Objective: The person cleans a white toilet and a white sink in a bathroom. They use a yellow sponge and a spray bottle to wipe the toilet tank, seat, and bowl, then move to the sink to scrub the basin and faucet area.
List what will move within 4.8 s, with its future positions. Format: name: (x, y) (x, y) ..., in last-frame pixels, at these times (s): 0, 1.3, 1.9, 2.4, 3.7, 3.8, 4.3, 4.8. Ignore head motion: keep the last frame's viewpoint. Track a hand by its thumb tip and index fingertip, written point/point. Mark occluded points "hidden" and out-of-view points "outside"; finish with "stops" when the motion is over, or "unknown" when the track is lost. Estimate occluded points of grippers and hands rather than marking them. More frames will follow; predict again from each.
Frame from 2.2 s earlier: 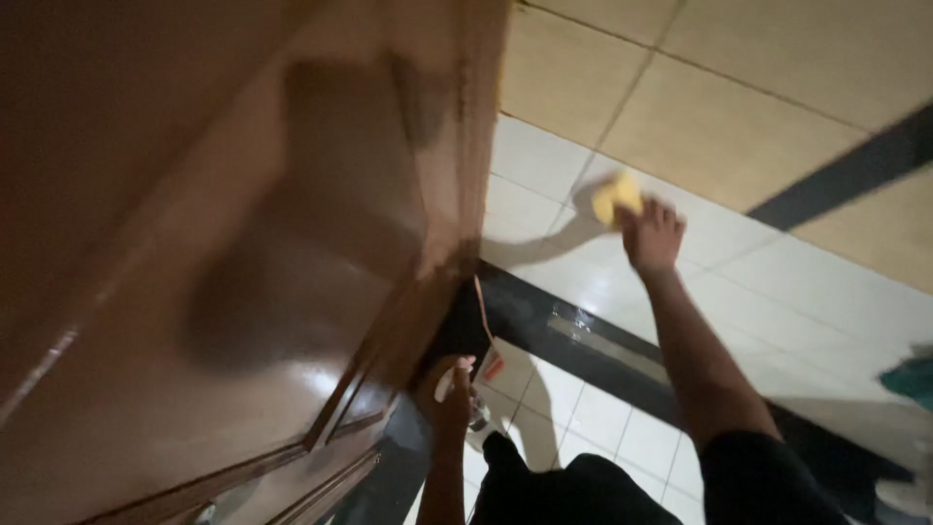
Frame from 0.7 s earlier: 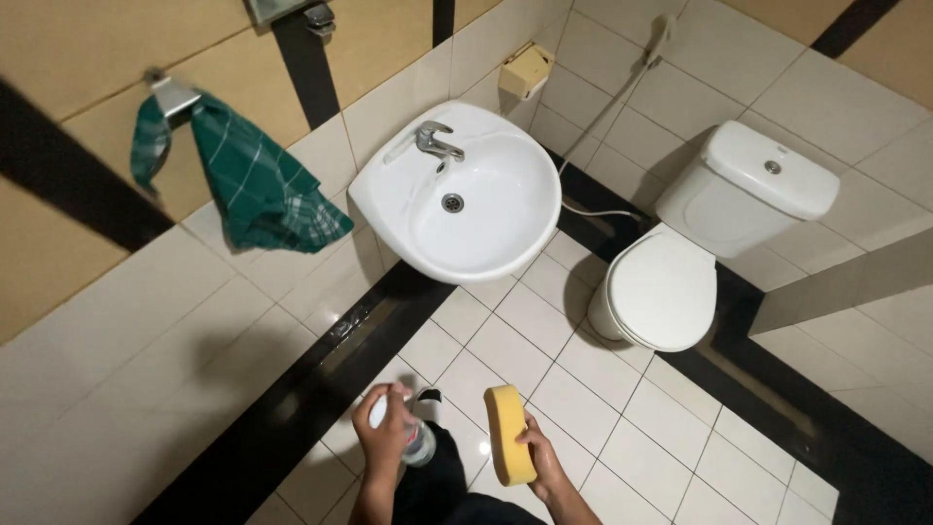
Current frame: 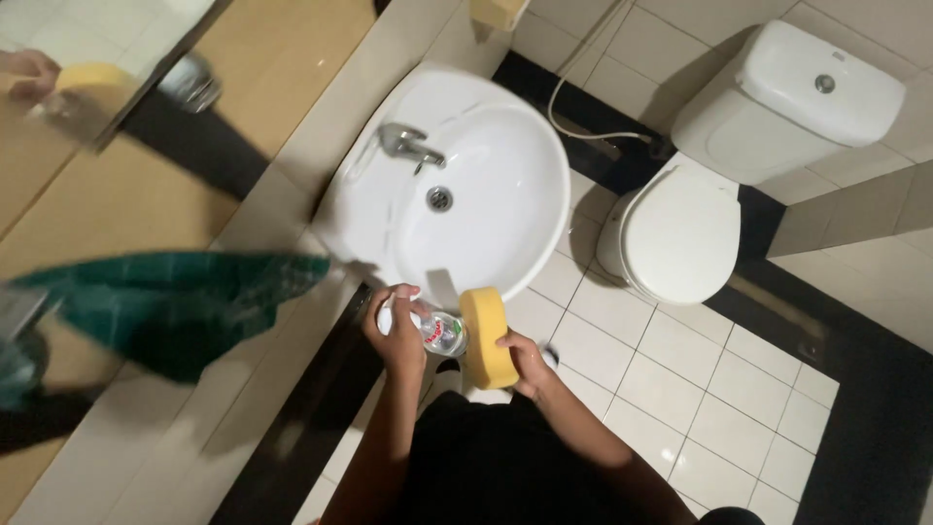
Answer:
yellow sponge: (488, 337) (657, 233) (774, 193) (743, 109) (774, 170) (746, 150) (786, 197) (823, 184)
spray bottle with white nozzle: (423, 327) (683, 152) (701, 84) (694, 97) (719, 83) (728, 81) (726, 75) (716, 84)
left hand: (406, 286)/(413, 290) (707, 147)/(698, 155) (721, 93)/(705, 94) (710, 105)/(700, 104) (739, 89)/(723, 95) (747, 87)/(734, 92) (744, 78)/(734, 86) (732, 89)/(724, 97)
right hand: (501, 346)/(484, 324) (669, 230)/(653, 225) (761, 192)/(796, 205) (716, 114)/(742, 103) (743, 174)/(771, 166) (718, 145)/(743, 145) (769, 204)/(785, 196) (796, 180)/(826, 180)

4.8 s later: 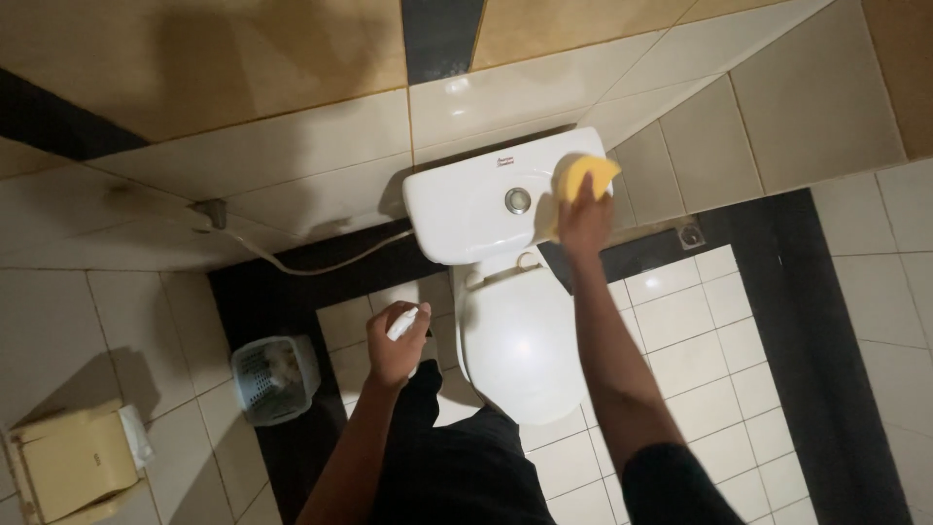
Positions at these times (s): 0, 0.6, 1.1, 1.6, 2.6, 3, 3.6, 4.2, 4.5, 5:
yellow sponge: (588, 182) (557, 172) (427, 237) (479, 312) (454, 190) (568, 152) (483, 196) (456, 244) (465, 266) (497, 348)
spray bottle with white nozzle: (404, 327) (408, 328) (393, 325) (381, 303) (390, 319) (390, 319) (388, 327) (378, 340) (390, 337) (411, 350)
left hand: (423, 306)/(426, 329) (428, 301)/(428, 320) (410, 299)/(412, 317) (403, 283)/(396, 293) (414, 299)/(411, 319) (417, 304)/(414, 319) (415, 309)/(411, 323) (407, 320)/(401, 334) (419, 318)/(412, 334) (436, 331)/(429, 347)
right hand: (562, 199)/(587, 172) (538, 197)/(552, 166) (437, 272)/(424, 238) (472, 340)/(475, 306) (455, 220)/(451, 190) (553, 157)/(559, 140) (458, 206)/(468, 171) (435, 265)/(422, 235) (446, 284)/(439, 252) (484, 333)/(503, 308)

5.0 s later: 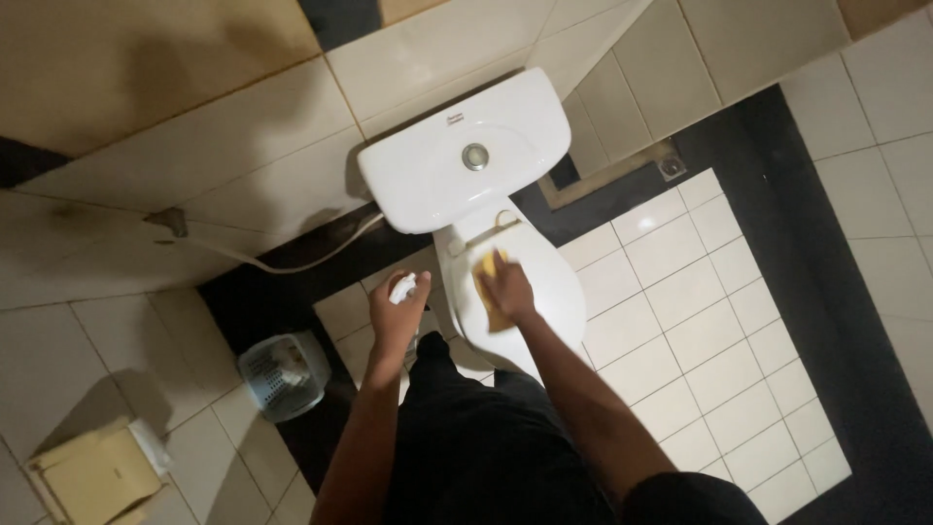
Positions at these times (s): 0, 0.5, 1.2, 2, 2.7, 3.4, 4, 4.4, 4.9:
yellow sponge: (493, 289) (571, 335) (594, 341) (492, 232) (545, 212) (558, 235) (533, 240) (557, 231) (491, 288)
spray bottle with white nozzle: (404, 296) (465, 306) (486, 321) (487, 301) (486, 298) (493, 300) (491, 322) (484, 346) (478, 339)
left hand: (424, 273)/(421, 291) (484, 298)/(472, 304) (488, 308)/(489, 320) (496, 282)/(493, 280) (493, 277)/(487, 280) (498, 277)/(495, 283) (502, 302)/(493, 307) (498, 328)/(493, 332) (490, 321)/(487, 325)
right hand: (478, 276)/(493, 250) (560, 315)/(574, 301) (580, 319)/(588, 304) (488, 248)/(481, 227) (524, 218)/(531, 206) (550, 242)/(552, 224) (526, 253)/(520, 232) (552, 248)/(551, 222) (488, 300)/(473, 287)

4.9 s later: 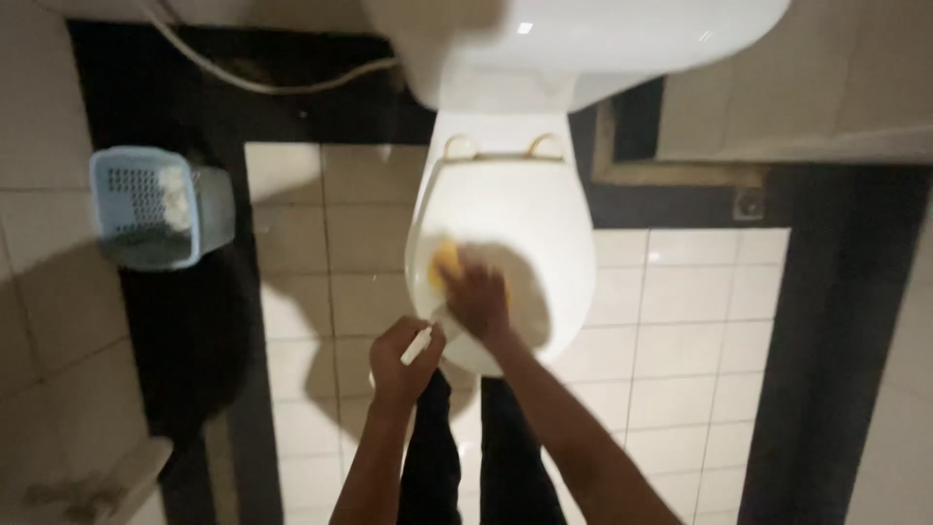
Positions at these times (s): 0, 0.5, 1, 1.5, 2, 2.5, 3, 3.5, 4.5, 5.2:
yellow sponge: (461, 273) (504, 222) (555, 286) (492, 245) (553, 198) (524, 325) (537, 276) (601, 263) (547, 355) (551, 350)
spray bottle with white nozzle: (411, 350) (425, 345) (427, 347) (424, 347) (435, 350) (432, 351) (424, 341) (428, 349) (439, 397) (439, 404)
left hand: (439, 329)/(433, 333) (453, 324)/(445, 327) (449, 329)/(445, 331) (448, 324)/(444, 337) (466, 330)/(452, 338) (462, 329)/(454, 337) (444, 319)/(439, 332) (447, 327)/(445, 334) (480, 358)/(455, 324) (498, 369)/(486, 338)
right hand: (451, 287)/(437, 262) (486, 236)/(500, 212) (546, 301)/(546, 271) (484, 246)/(469, 230) (523, 211)/(545, 181) (509, 348)/(503, 315) (522, 279)/(552, 272) (577, 277)/(600, 250) (526, 363)/(575, 332) (541, 342)/(560, 331)

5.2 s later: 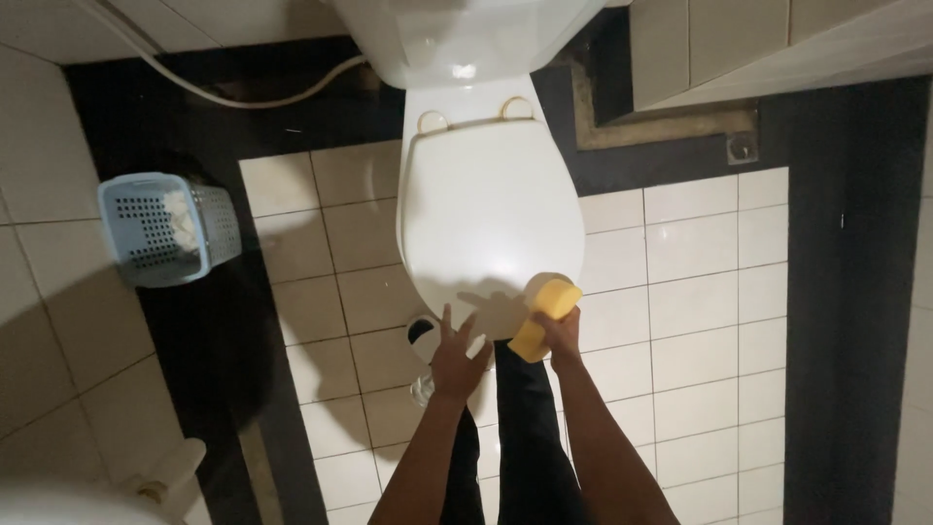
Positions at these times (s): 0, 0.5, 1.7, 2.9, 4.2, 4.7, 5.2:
yellow sponge: (544, 319) (565, 332) (466, 202) (348, 2) (347, 31) (301, 112) (358, 128)
spray bottle with white nozzle: (439, 378) (440, 424) (321, 366) (210, 250) (214, 230) (237, 211) (292, 205)
white toilet lid: (493, 227) (480, 222) (414, 57) (429, 13) stops
left hand: (490, 341)/(477, 313) (469, 388)/(461, 369) (367, 314)/(346, 337) (256, 231)/(241, 231) (260, 214)/(262, 213) (267, 187)/(272, 201) (321, 184)/(319, 191)
right hand: (532, 312)/(551, 300) (554, 344)/(595, 278) (438, 225)/(473, 147) outside (335, 3)/(389, 4) (269, 113)/(319, 66) (345, 102)/(380, 90)

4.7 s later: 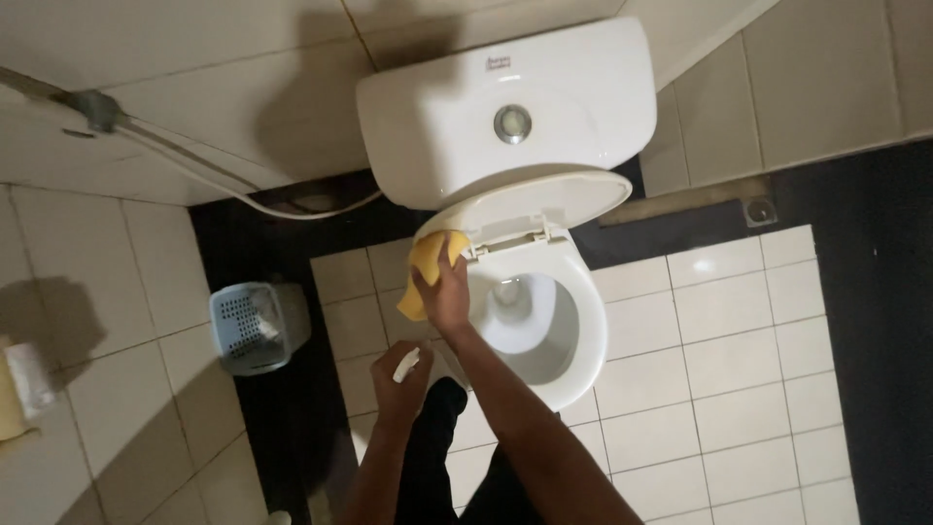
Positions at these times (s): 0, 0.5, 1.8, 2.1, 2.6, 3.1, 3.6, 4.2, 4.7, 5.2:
yellow sponge: (432, 270) (463, 265) (566, 224) (507, 250) (458, 245) (608, 225) (537, 224) (535, 386) (586, 243) (486, 341)
spray bottle with white nozzle: (407, 365) (432, 345) (443, 338) (439, 347) (437, 353) (422, 368) (431, 370) (444, 377) stops
left hand: (425, 344)/(429, 354) (452, 328)/(450, 332) (461, 317)/(464, 325) (456, 325)/(458, 334) (454, 333)/(457, 345) (437, 343)/(441, 353) (452, 350)/(451, 356) (465, 351)/(461, 371) (469, 362)/(465, 375) (463, 362)/(462, 373)
right hand: (409, 273)/(444, 236) (456, 249)/(478, 232) (571, 211)/(606, 228) (519, 233)/(528, 241) (439, 268)/(459, 223) (605, 216)/(652, 227) (527, 221)/(588, 204) (518, 385)/(534, 351) (567, 234)/(604, 220) (484, 359)/(471, 333)

